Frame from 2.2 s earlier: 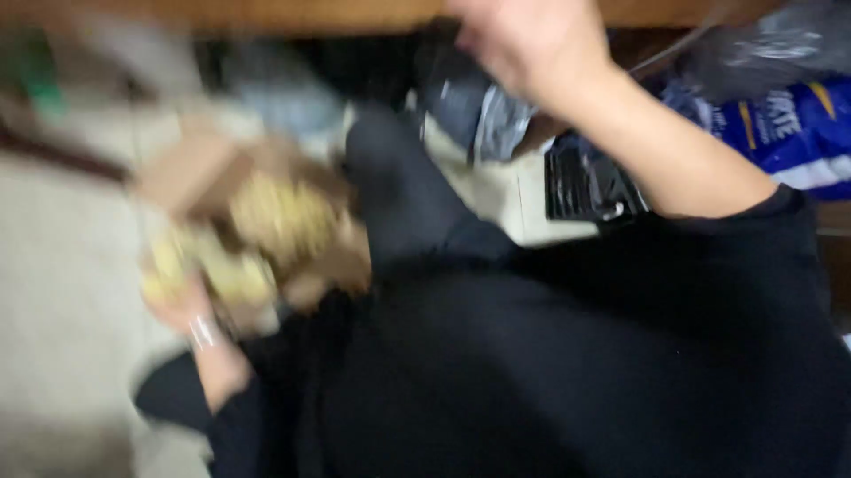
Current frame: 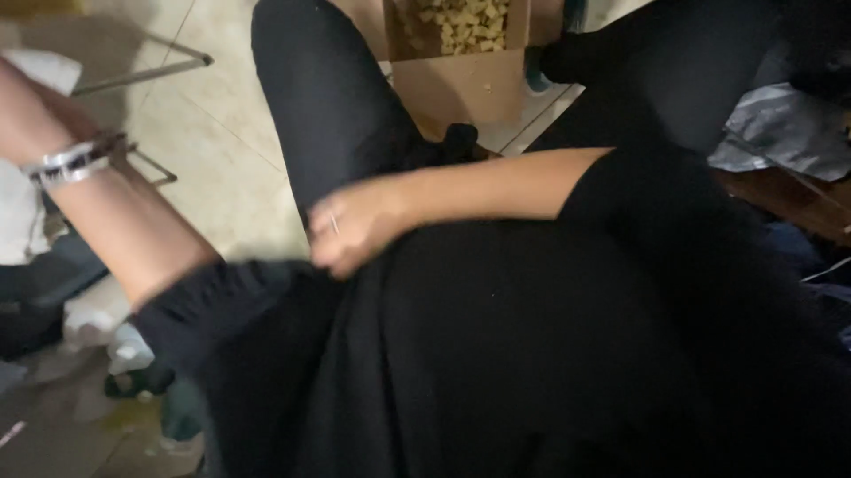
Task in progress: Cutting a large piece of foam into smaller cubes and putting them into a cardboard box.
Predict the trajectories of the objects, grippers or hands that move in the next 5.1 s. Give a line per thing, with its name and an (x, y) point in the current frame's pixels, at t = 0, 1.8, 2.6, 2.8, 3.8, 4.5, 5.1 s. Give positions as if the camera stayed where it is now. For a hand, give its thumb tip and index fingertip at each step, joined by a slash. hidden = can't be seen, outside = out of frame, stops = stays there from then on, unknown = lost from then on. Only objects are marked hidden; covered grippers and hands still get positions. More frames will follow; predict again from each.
metal scissors: hidden hidden hidden hidden outside (497, 47) (494, 25)
left hand: outside/(15, 59) outside outside outside (421, 37)/(415, 13) (394, 1)/outside (415, 4)/outside

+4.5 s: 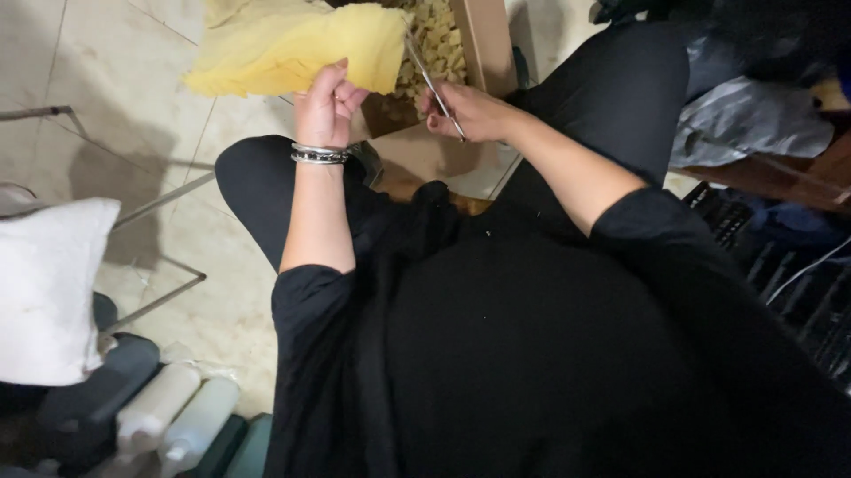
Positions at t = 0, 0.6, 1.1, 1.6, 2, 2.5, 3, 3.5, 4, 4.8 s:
large yellow foam sheet: (303, 48) (318, 53) (312, 48) (314, 46) (310, 45) (304, 44) (283, 48) (297, 46) (288, 59) (294, 74)
metal scissors: (435, 88) (430, 71) (432, 86) (436, 92) (425, 74) (423, 79) (421, 75) (423, 73) (421, 66) (415, 77)
left hand: (337, 68)/(343, 60) (355, 67)/(360, 59) (344, 64)/(349, 60) (363, 70)/(368, 62) (357, 68)/(362, 62) (353, 66)/(357, 58) (349, 56)/(348, 50) (373, 66)/(371, 52) (351, 60)/(353, 54) (368, 66)/(367, 55)
right hand: (424, 123)/(430, 110) (423, 101)/(431, 106) (420, 107)/(428, 118) (427, 117)/(429, 111) (420, 110)/(430, 111) (413, 107)/(422, 117) (419, 114)/(425, 125) (414, 101)/(422, 114) (429, 86)/(420, 123) (407, 100)/(417, 131)

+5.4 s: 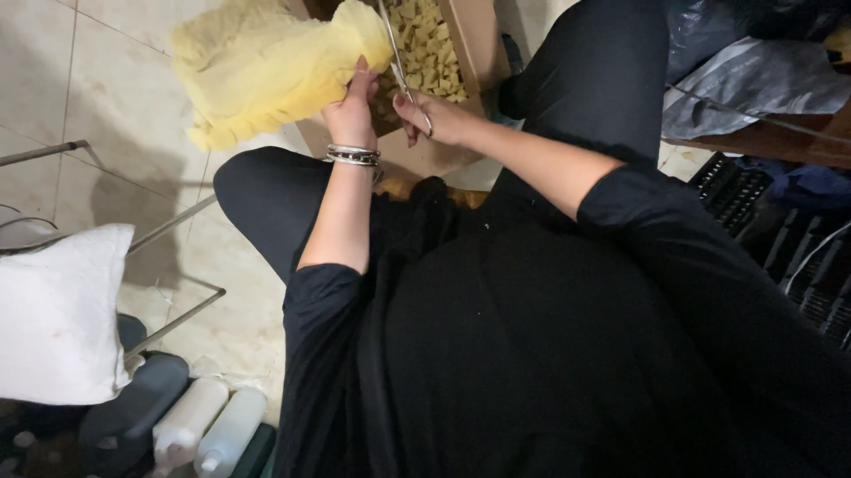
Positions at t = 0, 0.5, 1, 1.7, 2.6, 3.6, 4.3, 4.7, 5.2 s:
large yellow foam sheet: (279, 69) (276, 69) (283, 59) (288, 57) (285, 49) (276, 49) (380, 23) (404, 45) (379, 63)
metal scissors: (400, 72) (398, 76) (398, 82) (399, 76) (397, 96) (396, 81) (441, 26) (463, 15) (421, 47)
left hand: (361, 65)/(361, 63) (353, 70)/(347, 61) (334, 70)/(336, 70) (354, 75)/(350, 77) (331, 79)/(327, 87) (335, 80)/(333, 76) (371, 80)/(376, 48) (347, 52)/(346, 54) (378, 91)/(368, 45)
right hand: (399, 101)/(404, 125) (392, 105)/(409, 123) (393, 119)/(401, 120) (388, 107)/(402, 117) (395, 134)/(413, 124) (392, 111)/(407, 120) (409, 43)/(407, 20) (437, 20)/outside (410, 92)/(397, 58)

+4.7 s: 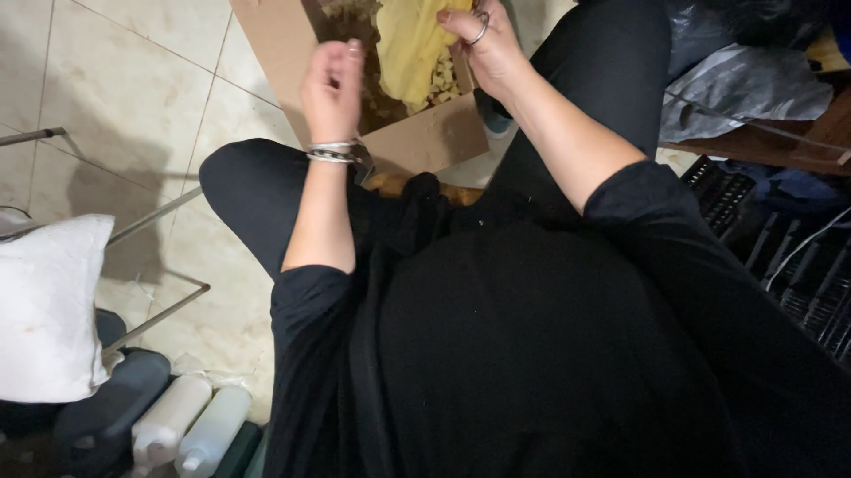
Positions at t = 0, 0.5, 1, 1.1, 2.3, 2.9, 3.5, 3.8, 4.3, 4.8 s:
large yellow foam sheet: (412, 42) (385, 61) (338, 56) (327, 57) (320, 56) (342, 53) (339, 69) (365, 70) (355, 71) (381, 97)
metal scissors: (472, 16) (428, 46) (451, 28) (447, 37) (410, 56) (410, 50) (409, 71) (416, 77) (402, 75) (406, 85)
left hand: (354, 47)/(353, 50) (383, 89)/(375, 42) (334, 52)/(305, 25) (316, 45)/(286, 15) (307, 40)/(275, 13) (342, 59)/(317, 20) (316, 42)/(266, 8) (362, 70)/(344, 48) (326, 54)/(244, 2) (358, 81)/(346, 57)
right hand: (447, 19)/outside (414, 91)/(403, 57) (426, 64)/(437, 54) (435, 90)/(441, 74) (421, 107)/(439, 89) (412, 108)/(434, 82) (424, 123)/(443, 97) (427, 136)/(434, 76) (418, 126)/(438, 98) (419, 143)/(439, 107)

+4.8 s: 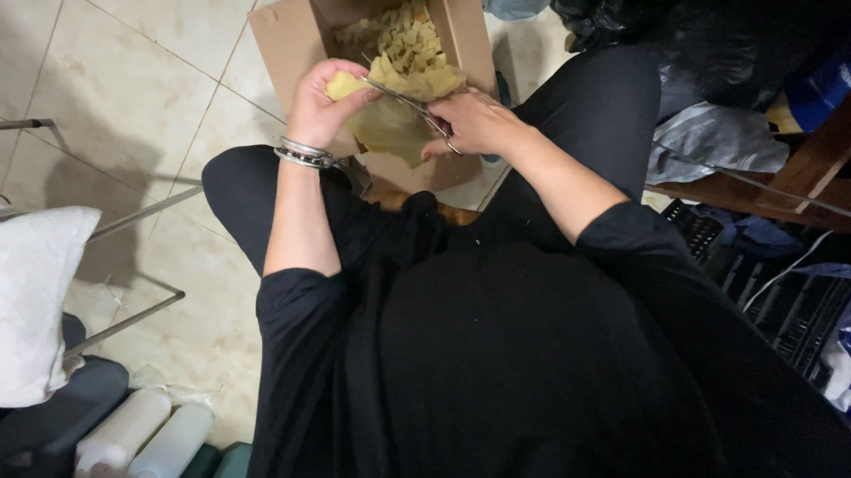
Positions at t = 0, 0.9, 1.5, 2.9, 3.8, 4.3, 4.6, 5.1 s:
large yellow foam sheet: (392, 114) (388, 134) (335, 148) stops
metal scissors: (415, 106) (413, 124) (406, 111) (445, 78) (425, 82) (420, 87) (415, 88) (428, 94)
narrow yellow foam strip: hidden (407, 93) (355, 43) (362, 44) (360, 50) (371, 66) (359, 59) (357, 57)
left hand: (372, 97)/(365, 73) (381, 94)/(377, 92) (334, 54)/(338, 53) (347, 75)/(330, 50) (334, 75)/(329, 55) (352, 87)/(355, 68) (339, 82)/(336, 59) (342, 75)/(341, 61)
right hand: (422, 161)/(444, 130) (423, 160)/(444, 129) (421, 156)/(449, 135) (432, 112)/(436, 109) (420, 119)/(432, 125) (422, 128)/(432, 123) (416, 120)/(430, 125) (423, 127)/(438, 134)

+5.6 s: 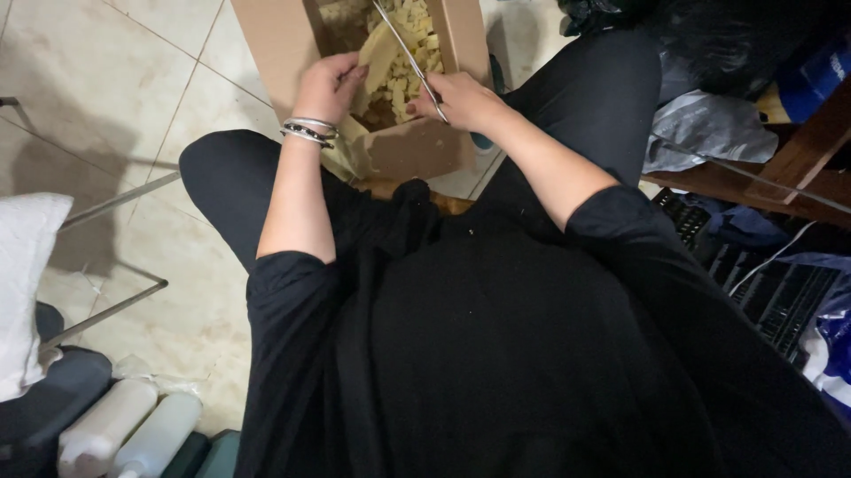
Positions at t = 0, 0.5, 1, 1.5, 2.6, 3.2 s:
metal scissors: (414, 64) (413, 68) (412, 78) (413, 73) (408, 95) (408, 70)
left hand: (362, 72)/(367, 63) (344, 61)/(342, 44) (369, 75)/(368, 54) (349, 60)/(350, 45) (375, 69)/(367, 52) (360, 81)/(346, 52)
right hand: (412, 107)/(432, 101) (408, 105)/(426, 114) (416, 118)/(427, 115) (414, 110)/(423, 117) (403, 135)/(425, 120) (404, 108)/(421, 114)

